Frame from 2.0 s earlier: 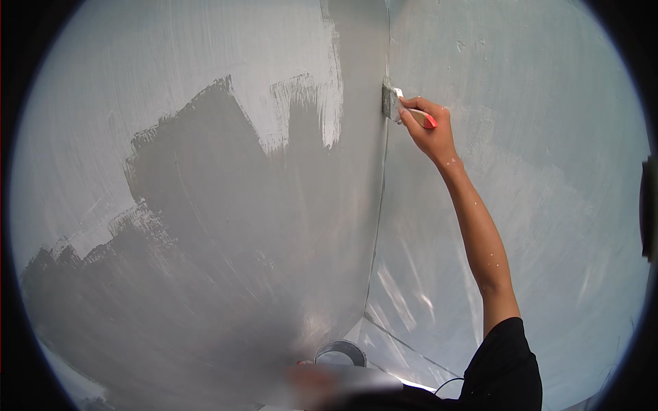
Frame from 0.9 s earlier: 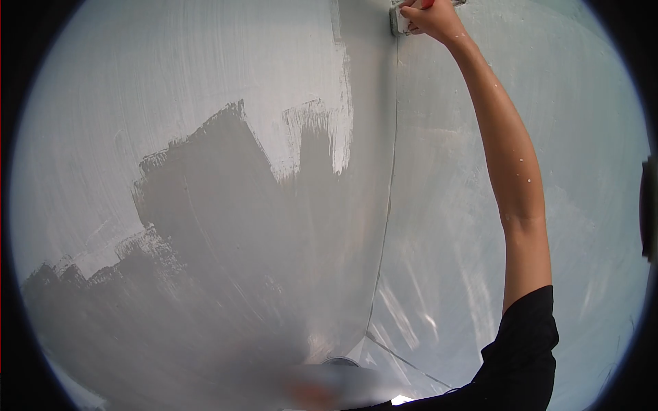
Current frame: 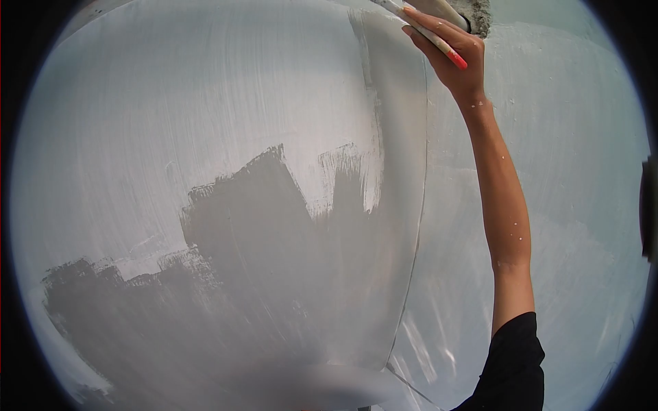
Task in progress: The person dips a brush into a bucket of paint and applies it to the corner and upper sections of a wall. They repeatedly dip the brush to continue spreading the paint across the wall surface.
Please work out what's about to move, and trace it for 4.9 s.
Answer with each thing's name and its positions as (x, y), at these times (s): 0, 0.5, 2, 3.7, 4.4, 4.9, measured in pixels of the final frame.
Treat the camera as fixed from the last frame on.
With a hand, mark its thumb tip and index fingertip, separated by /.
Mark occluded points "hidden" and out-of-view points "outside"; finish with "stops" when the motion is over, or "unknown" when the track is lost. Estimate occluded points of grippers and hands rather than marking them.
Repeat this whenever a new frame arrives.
paintbrush with red-tipped wooden handle: (416, 25) (388, 46) (390, 87) (373, 39) (393, 38) (185, 58)
left hand: outside/(317, 408) outside/(316, 405) outside/(319, 410) outside outside outside
right hand: (405, 29)/(401, 12) (388, 59)/(381, 36) (397, 100)/(387, 83) (386, 53)/(385, 34) (389, 43)/(387, 27) (196, 42)/(169, 35)

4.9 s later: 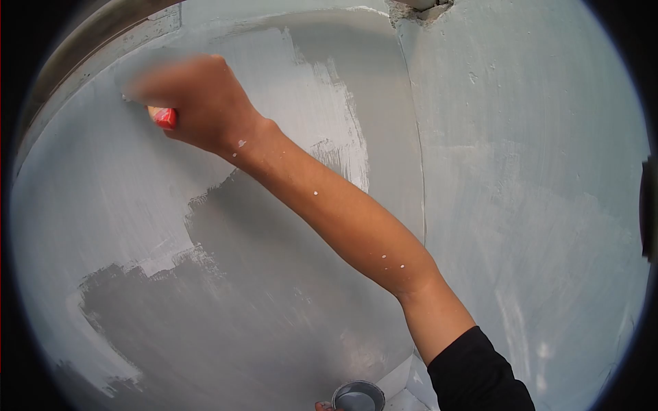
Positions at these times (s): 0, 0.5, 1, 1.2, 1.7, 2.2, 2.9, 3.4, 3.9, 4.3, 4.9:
paintbrush with red-tipped wooden handle: (156, 111) (285, 30) (307, 29) (325, 126) (350, 125) (359, 147) (396, 235) (413, 281) (364, 383) (368, 378) (376, 377)
small gray paint bucket: (358, 398) (355, 399) (357, 399) (360, 399) (359, 404) (360, 404) (359, 400) (358, 399) (363, 392) (367, 389) (372, 384)
left hand: (333, 410)/(330, 406) outside outside/(328, 407) outside/(331, 407) outside/(331, 407) outside/(328, 407) (343, 410)/(330, 402) (339, 407)/(328, 399) (348, 397)/(339, 389) (350, 395)/(340, 388) (355, 390)/(345, 382)
right hand: (161, 97)/(140, 98) (288, 42)/(270, 30) (313, 46)/(296, 35) (331, 139)/(314, 123) (353, 123)/(347, 110) (364, 164)/(358, 159) (362, 45)/(355, 37) (413, 289)/(413, 284) (365, 387)/(364, 384) (369, 377)/(369, 375) (377, 380)/(376, 375)

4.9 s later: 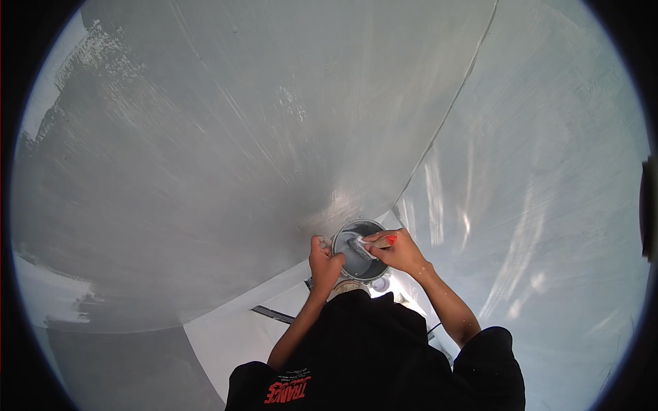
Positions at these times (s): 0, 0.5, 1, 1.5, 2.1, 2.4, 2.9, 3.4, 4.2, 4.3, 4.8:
paintbrush with red-tipped wooden handle: (369, 244) (372, 239) (401, 223) (472, 82) hidden hidden hidden hidden hidden hidden hidden
small gray paint bucket: (360, 251) (361, 253) (361, 249) (361, 248) (351, 256) (346, 259) (351, 265) (343, 265) (339, 270) (341, 269) (335, 273)
left hand: (339, 256)/(329, 243) (338, 256)/(328, 245) (338, 257)/(326, 242) (338, 255)/(325, 240) (330, 263)/(316, 251) (326, 266)/(312, 255) (329, 271)/(316, 260) (323, 275)/(307, 265) (321, 279)/(305, 269) (321, 278)/(305, 267) (315, 281)/(300, 271)
right hand: (371, 248)/(369, 240) (375, 246)/(369, 239) (406, 218)/(403, 214) (495, 66)/(475, 58) unknown

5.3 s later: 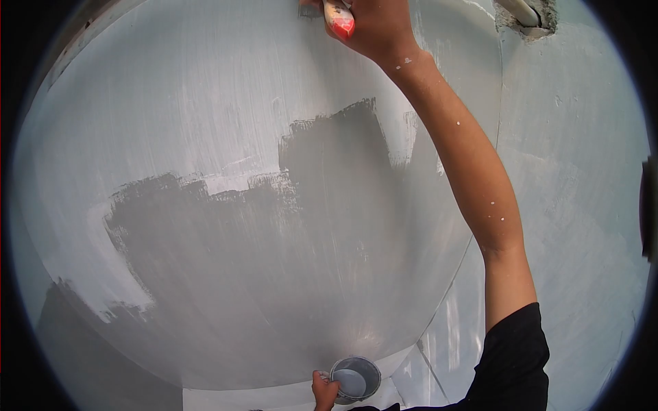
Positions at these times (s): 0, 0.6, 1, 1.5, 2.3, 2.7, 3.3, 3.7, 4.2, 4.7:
paintbrush with red-tipped wooden handle: (334, 12) (357, 10) (467, 23) (302, 13) (442, 33) (491, 51) (505, 94) (455, 221) (488, 150) (467, 224)
small gray paint bucket: (355, 379) (352, 380) (344, 384) (347, 380) (347, 380) (351, 385) (342, 386) (340, 384) (338, 384) (334, 388)
left hand: (337, 383)/(325, 374) (326, 383)/(324, 380) (325, 388)/(314, 379) (327, 384)/(316, 375) (321, 381)/(320, 379) (329, 388)/(321, 380) (318, 388)/(315, 382) (315, 386)/(313, 381) (311, 387)/(309, 383) (311, 390)/(306, 382)
right hand: (326, 6)/(311, 1) (353, 7)/(341, 0) (460, 26)/(455, 18) (310, 12)/(291, 4) (442, 37)/(437, 31) (483, 60)/(482, 54) (496, 102)/(496, 95) (454, 220)/(454, 216) (489, 144)/(488, 136) (462, 230)/(460, 226)

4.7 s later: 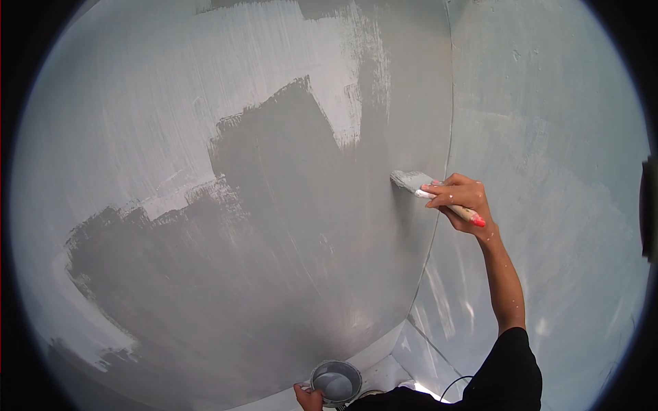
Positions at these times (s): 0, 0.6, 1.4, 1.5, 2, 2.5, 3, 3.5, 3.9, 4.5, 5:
paintbrush with red-tipped wooden handle: (435, 195) (409, 55) (467, 23) (395, 58) (383, 50) (377, 167) (367, 168) (355, 170) outside outside (379, 101)
small gray paint bucket: (336, 383) (344, 377) (347, 377) (349, 379) (342, 380) (344, 381) (342, 375) (342, 382) (341, 378) (336, 381) (337, 385)
left hand: (315, 390)/(308, 384) (329, 386)/(315, 379) (331, 386)/(317, 379) (332, 389)/(317, 382) (326, 390)/(312, 384) (328, 391)/(314, 386) (327, 385)/(312, 379) (326, 391)/(313, 387) (326, 390)/(312, 385) (321, 391)/(307, 387) (313, 395)/(308, 390)
right hand: (431, 202)/(429, 199) (407, 62)/(401, 56) (407, 10)/(403, 4) (398, 66)/(390, 58) (384, 47)/(377, 38) (380, 174)/(372, 173) outside (355, 169)/(343, 165) (342, 3)/outside outside (380, 102)/(364, 84)

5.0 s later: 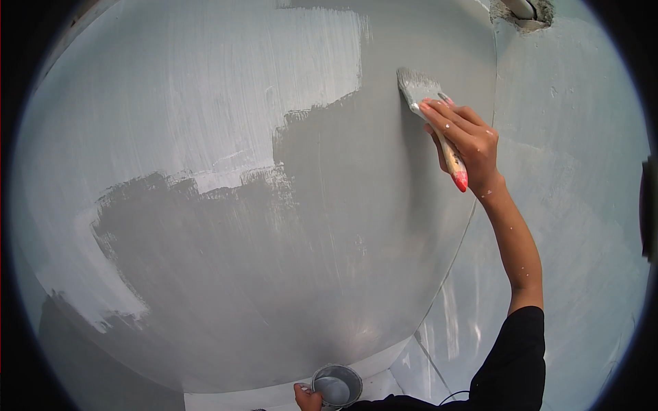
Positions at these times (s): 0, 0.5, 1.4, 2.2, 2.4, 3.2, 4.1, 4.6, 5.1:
paintbrush with red-tipped wooden handle: (432, 120) (450, 85) (456, 188) (378, 147) (371, 109) (368, 40) (352, 17) outside (388, 99)
small gray paint bucket: (336, 386) (338, 381) (349, 377) (356, 381) (351, 383) (341, 385) (334, 383) stops
left hand: (311, 392)/(307, 386) (314, 388)/(308, 379) (321, 386)/(317, 378) (337, 388)/(325, 381) (333, 390)/(321, 384) (322, 391)/(310, 385) (316, 392)/(303, 386) stops
right hand: (432, 121)/(422, 103) (442, 94)/(440, 75) (451, 193)/(451, 178) (375, 147)/(360, 131) (375, 122)/(362, 109) (369, 49)/(359, 33) (342, 38)/(327, 21) outside (382, 113)/(372, 91)

